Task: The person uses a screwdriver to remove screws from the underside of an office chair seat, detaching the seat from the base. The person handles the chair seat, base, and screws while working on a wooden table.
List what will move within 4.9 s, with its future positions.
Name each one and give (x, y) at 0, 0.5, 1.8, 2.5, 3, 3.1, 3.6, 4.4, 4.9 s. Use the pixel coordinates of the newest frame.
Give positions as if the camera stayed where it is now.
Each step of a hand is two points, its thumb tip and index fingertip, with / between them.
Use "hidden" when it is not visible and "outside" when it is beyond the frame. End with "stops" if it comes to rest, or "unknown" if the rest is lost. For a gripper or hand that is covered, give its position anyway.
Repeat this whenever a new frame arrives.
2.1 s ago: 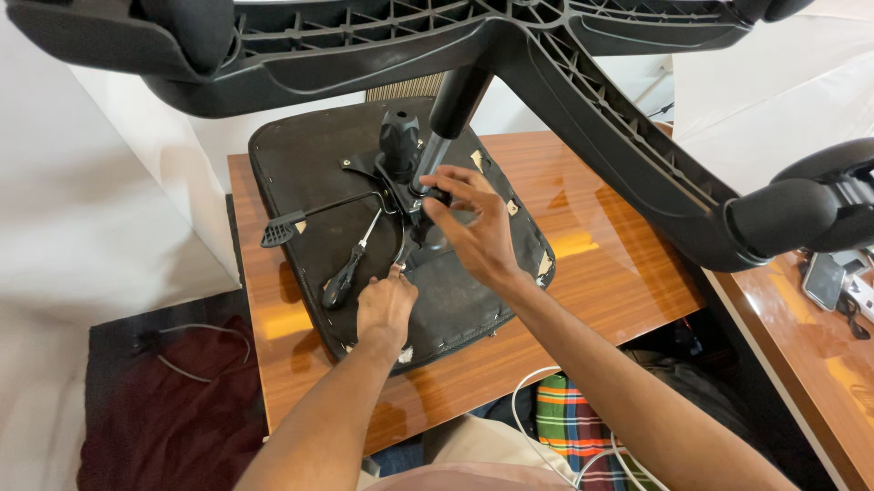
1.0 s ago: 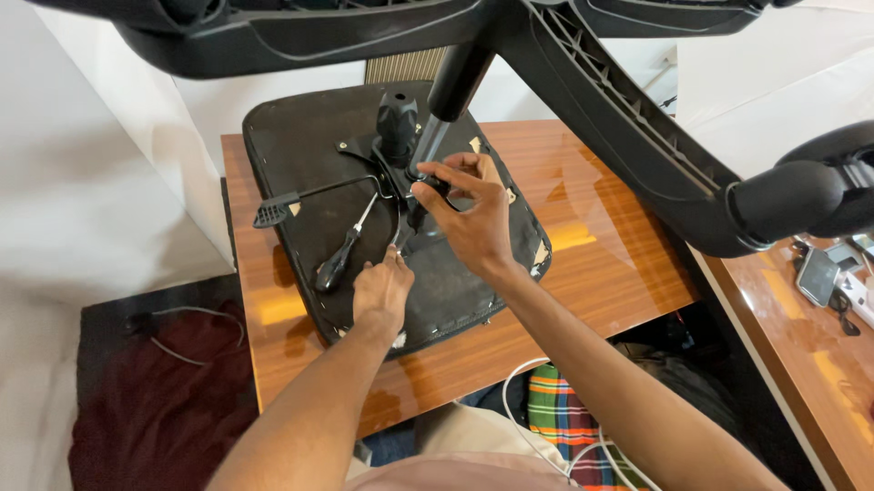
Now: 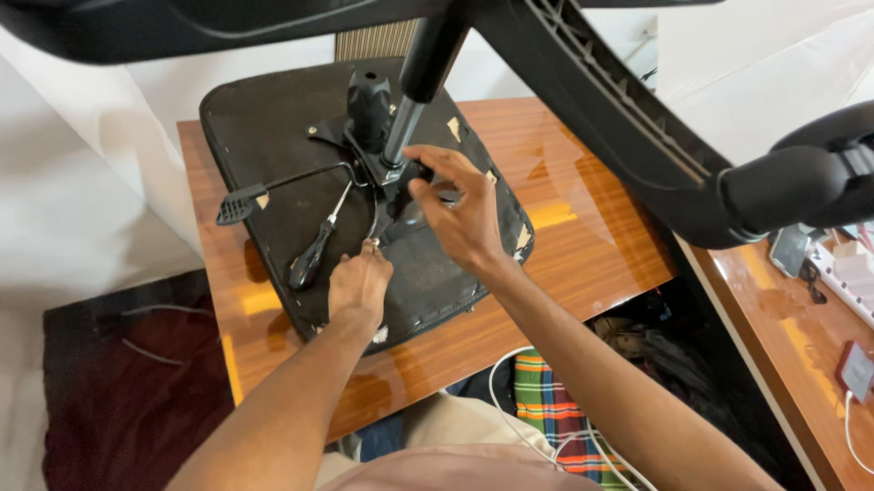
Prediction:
left hand: (358, 278)/(368, 246) (361, 277)/(370, 250) (360, 279)/(367, 243) (364, 271)/(370, 253) (360, 276)/(370, 262) (359, 277)/(368, 264) (362, 276)/(368, 267) (362, 274)/(370, 270) (357, 276)/(366, 239)
right hand: (413, 183)/(407, 152) (413, 179)/(421, 143) (393, 186)/(386, 158) (415, 177)/(393, 148) (407, 172)/(391, 143) (396, 171)/(390, 145) (406, 172)/(401, 144) (424, 161)/(405, 135) (415, 174)/(404, 133)

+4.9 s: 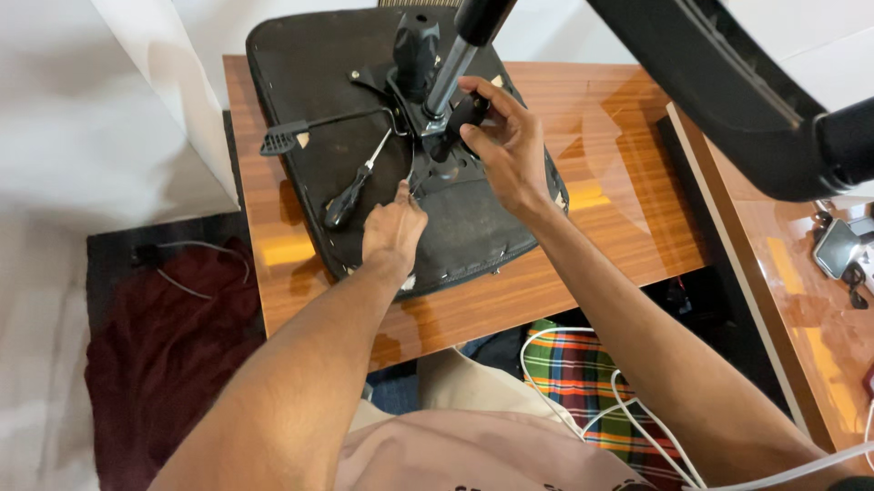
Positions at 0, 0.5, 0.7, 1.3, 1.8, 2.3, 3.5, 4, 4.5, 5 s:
black-handled screwdriver: (457, 128) (455, 136) (443, 134) (569, 127) (589, 228) (578, 247) (519, 151) (504, 151) (506, 154) (484, 145)
black office chair: (407, 147) (407, 147) (407, 147) (407, 147) (414, 145) (411, 155) (365, 135) (401, 146) stops
left hand: (392, 234)/(404, 198) (399, 227)/(408, 201) (401, 227)/(410, 206) (405, 236)/(411, 214) (395, 280)/(336, 241) (361, 287)/(307, 280) outside (424, 255)/(432, 196) (420, 257)/(431, 200) (417, 262)/(443, 196)
right hand: (467, 130)/(462, 85) (450, 137)/(461, 96) (435, 135)/(440, 93) (572, 118)/(593, 82) (541, 205)/(560, 211) (538, 226)/(556, 233) (519, 141)/(525, 127) (500, 140)/(522, 128) (498, 137)/(526, 143) (475, 120)/(505, 125)

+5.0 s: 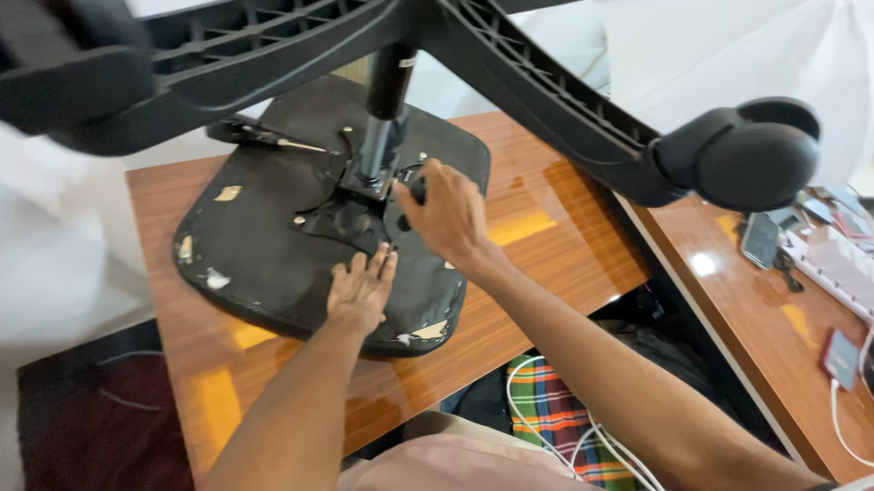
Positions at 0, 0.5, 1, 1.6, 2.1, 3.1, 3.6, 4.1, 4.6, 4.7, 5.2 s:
left hand: (379, 321)/(391, 252) (375, 324)/(384, 252) (377, 322)/(384, 254) (369, 301)/(385, 257) (369, 306)/(379, 264) (380, 311)/(382, 281) (375, 308)/(380, 294) (366, 290)/(371, 252) (365, 320)/(377, 260) (367, 322)/(379, 261) (372, 295)/(383, 258)
right hand: (397, 185)/(426, 183) (404, 184)/(434, 188) (408, 199)/(401, 178) (398, 208)/(402, 187) (406, 212)/(393, 190) (402, 203)/(407, 180) (408, 190)/(401, 170) (413, 200)/(401, 173) (397, 208)/(402, 178) (396, 206)/(403, 177) (411, 203)/(400, 171)

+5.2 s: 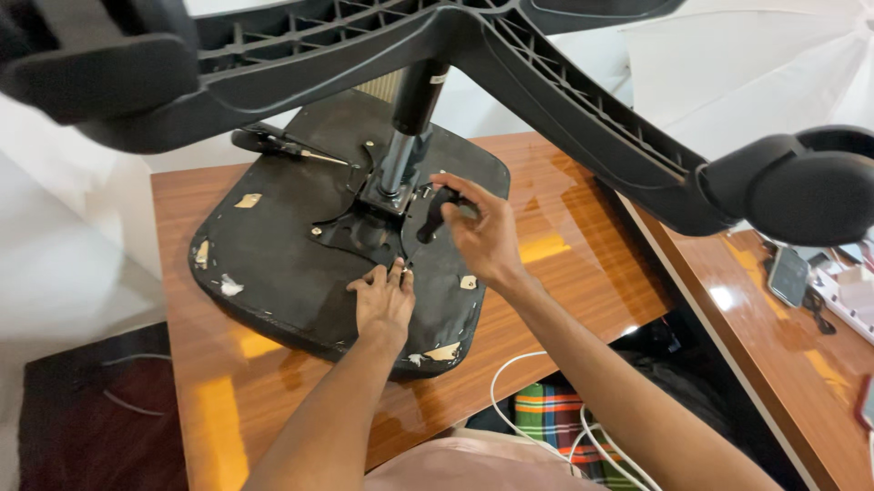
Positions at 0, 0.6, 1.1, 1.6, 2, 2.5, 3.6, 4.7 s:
left hand: (393, 302)/(406, 266) (392, 301)/(407, 265) (393, 299)/(406, 263) (391, 314)/(407, 263) (389, 320)/(405, 266) (392, 304)/(406, 264) (395, 298)/(407, 260) (388, 318)/(412, 268)
right hand: (445, 213)/(438, 181) (438, 216)/(428, 194) (443, 213)/(440, 194) (448, 198)/(447, 187) (437, 204)/(429, 187) (433, 215)/(431, 194) (430, 202)/(429, 183) (455, 200)/(439, 181)

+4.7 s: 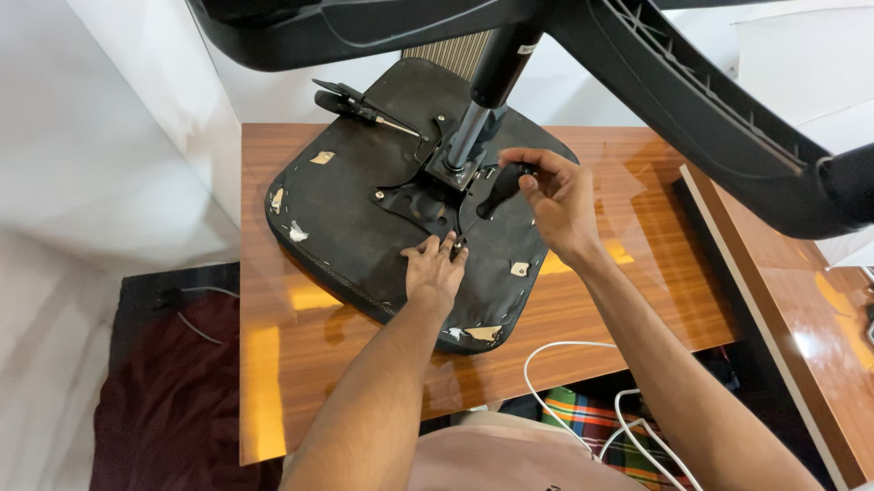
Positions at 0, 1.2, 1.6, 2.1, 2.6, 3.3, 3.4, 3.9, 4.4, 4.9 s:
right hand: (521, 180)/(507, 159) (476, 203)/(508, 148) (473, 213)/(507, 154) (477, 208)/(524, 152) (481, 211)/(504, 151) (470, 203)/(504, 138) (477, 202)/(505, 138) (468, 207)/(494, 146) (469, 203)/(504, 143) (473, 207)/(503, 145)

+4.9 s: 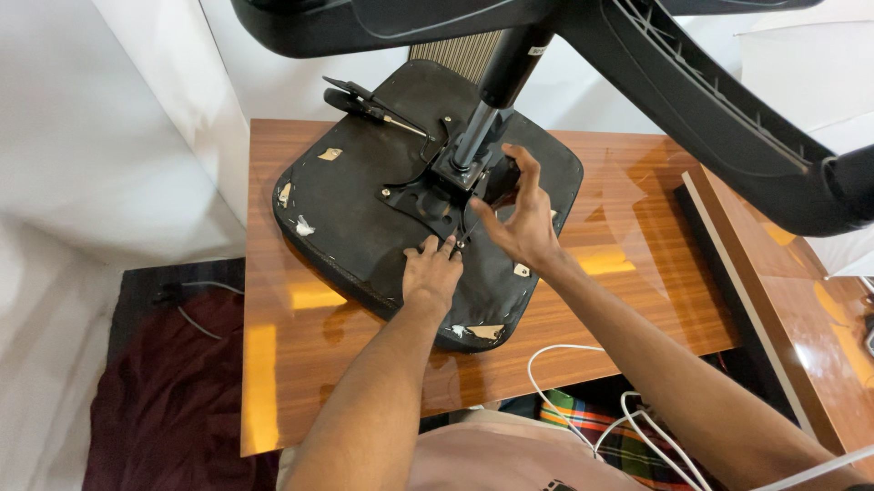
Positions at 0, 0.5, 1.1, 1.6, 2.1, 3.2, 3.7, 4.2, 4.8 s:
black-handled screwdriver: (500, 184) (490, 187) (503, 183) (499, 175) (508, 183) (504, 180) (508, 190) (496, 204) (574, 167)
left hand: (435, 294)/(455, 253) (436, 294)/(455, 252) (436, 294)/(455, 253) (437, 291)/(455, 251) (436, 294)/(454, 250) (436, 285)/(452, 246) (432, 288)/(448, 248) (432, 294)/(450, 253) (421, 319)/(454, 263)
right hand: (478, 207)/(509, 145) (468, 205)/(500, 149) (477, 206)/(524, 150) (475, 201)/(508, 140) (481, 205)/(530, 149) (480, 200)/(511, 147) (480, 204)/(526, 159) (490, 215)/(509, 169) (550, 174)/(605, 144)

